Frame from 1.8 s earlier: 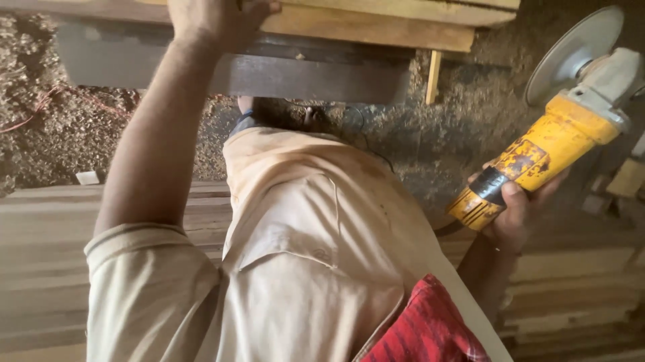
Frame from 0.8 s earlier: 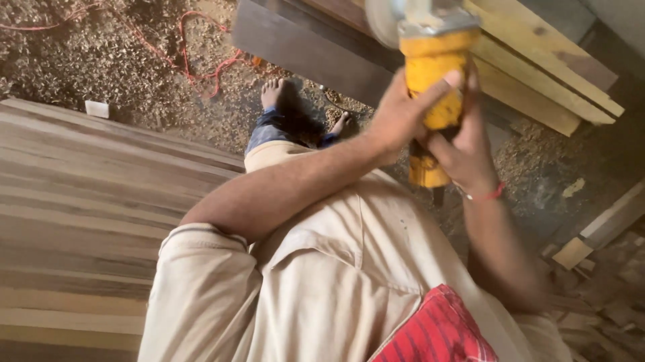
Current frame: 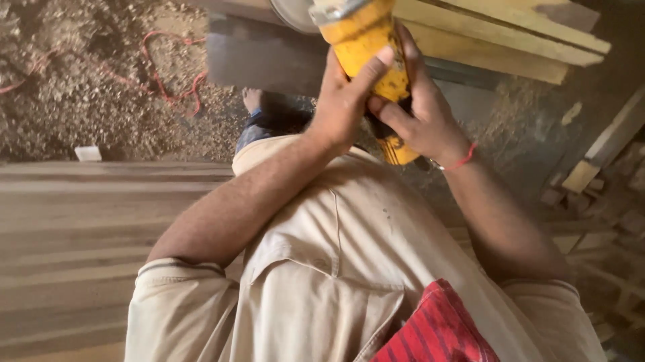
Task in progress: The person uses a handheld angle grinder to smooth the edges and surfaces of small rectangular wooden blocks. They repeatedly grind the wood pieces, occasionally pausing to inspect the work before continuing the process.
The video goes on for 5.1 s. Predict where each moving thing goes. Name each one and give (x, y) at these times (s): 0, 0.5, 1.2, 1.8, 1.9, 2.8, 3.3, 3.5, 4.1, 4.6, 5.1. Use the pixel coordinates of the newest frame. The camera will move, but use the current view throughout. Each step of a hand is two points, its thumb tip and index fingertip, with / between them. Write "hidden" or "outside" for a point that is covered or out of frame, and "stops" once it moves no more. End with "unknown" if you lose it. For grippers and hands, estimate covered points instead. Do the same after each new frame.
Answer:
yellow angle grinder: (363, 42) (523, 77) (618, 96) (374, 61) (307, 45) (308, 58) (465, 91) (505, 98) (585, 107) (458, 86) (310, 71)
left hand: (382, 54)/(368, 31) (540, 98)/(518, 76) outside/(619, 92) (391, 68)/(377, 48) (319, 45)/(311, 25) (332, 82)/(321, 57) (482, 110)/(462, 87) (523, 117)/(500, 95) (613, 123)/(574, 105) (481, 106)/(456, 81) (334, 88)/(322, 63)
right hand: (374, 102)/(399, 26) (520, 129)/(560, 75) (599, 131)/(615, 103) (380, 112)/(401, 49) (321, 95)/(328, 25) (330, 129)/(351, 50) (464, 139)/(498, 82) (500, 142)/(536, 94) (569, 144)/(594, 118) (454, 137)/(494, 80) (333, 133)/(351, 57)

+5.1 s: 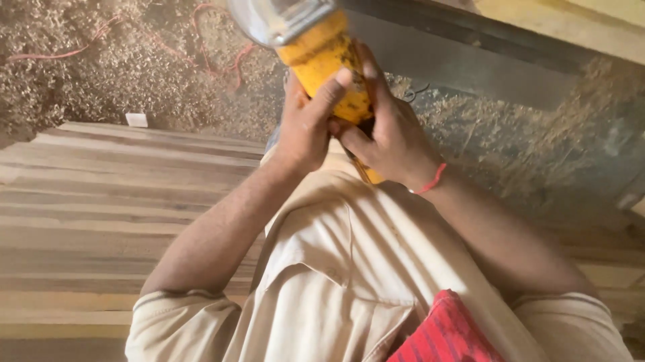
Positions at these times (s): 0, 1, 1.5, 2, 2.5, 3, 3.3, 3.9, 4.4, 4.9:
yellow angle grinder: (316, 55) (558, 103) outside (530, 112) (353, 80) (159, 49) (241, 67) (455, 100) (568, 122) outside
left hand: (340, 76)/(333, 46) (578, 131)/(556, 102) outside (555, 136)/(534, 101) (380, 102)/(367, 72) (190, 71)/(201, 43) (268, 93)/(266, 61) (479, 127)/(471, 103) (590, 147)/(568, 118) outside
right hand: (338, 125)/(362, 41) (542, 159)/(596, 97) outside (512, 165)/(572, 112) (366, 144)/(398, 68) (207, 126)/(214, 29) (264, 140)/(284, 52) (450, 158)/(492, 90) (558, 173)/(605, 118) outside

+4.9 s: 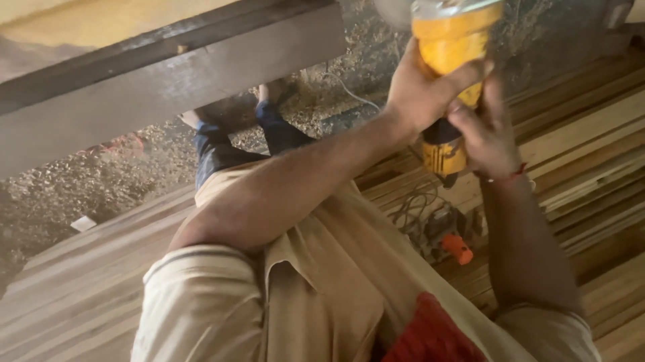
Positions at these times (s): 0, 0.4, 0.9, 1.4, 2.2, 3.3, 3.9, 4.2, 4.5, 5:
yellow angle grinder: (453, 48) (432, 57) (122, 149) outside outside (332, 96) (488, 46) (481, 53) (333, 101) (35, 182)
left hand: (482, 69)/(450, 40) (455, 80)/(423, 50) (153, 165)/(146, 130) outside (8, 198)/(6, 159) (360, 113)/(339, 80) (518, 68)/(476, 29) (514, 71)/(471, 37) (365, 120)/(345, 80) (72, 192)/(66, 153)
right hand: (454, 105)/(466, 50) (431, 117)/(447, 68) (167, 197)/(140, 125) outside (57, 240)/outside (327, 164)/(360, 69) (443, 107)/(505, 36) (439, 110)/(502, 47) (325, 168)/(362, 79) (99, 235)/(18, 161)

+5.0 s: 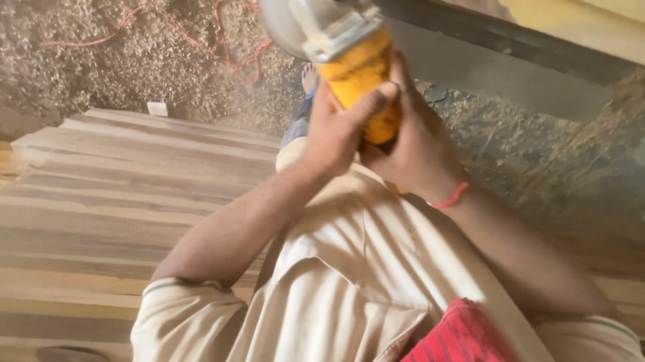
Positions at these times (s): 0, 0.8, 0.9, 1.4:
yellow angle grinder: (355, 68) (358, 72) (393, 77) (462, 98)
left hand: (386, 92)/(376, 57) (391, 95)/(383, 60) (425, 103)/(414, 66) (509, 126)/(491, 82)
right hand: (353, 139)/(394, 45) (365, 141)/(405, 50) (389, 145)/(439, 57) (450, 162)/(520, 82)

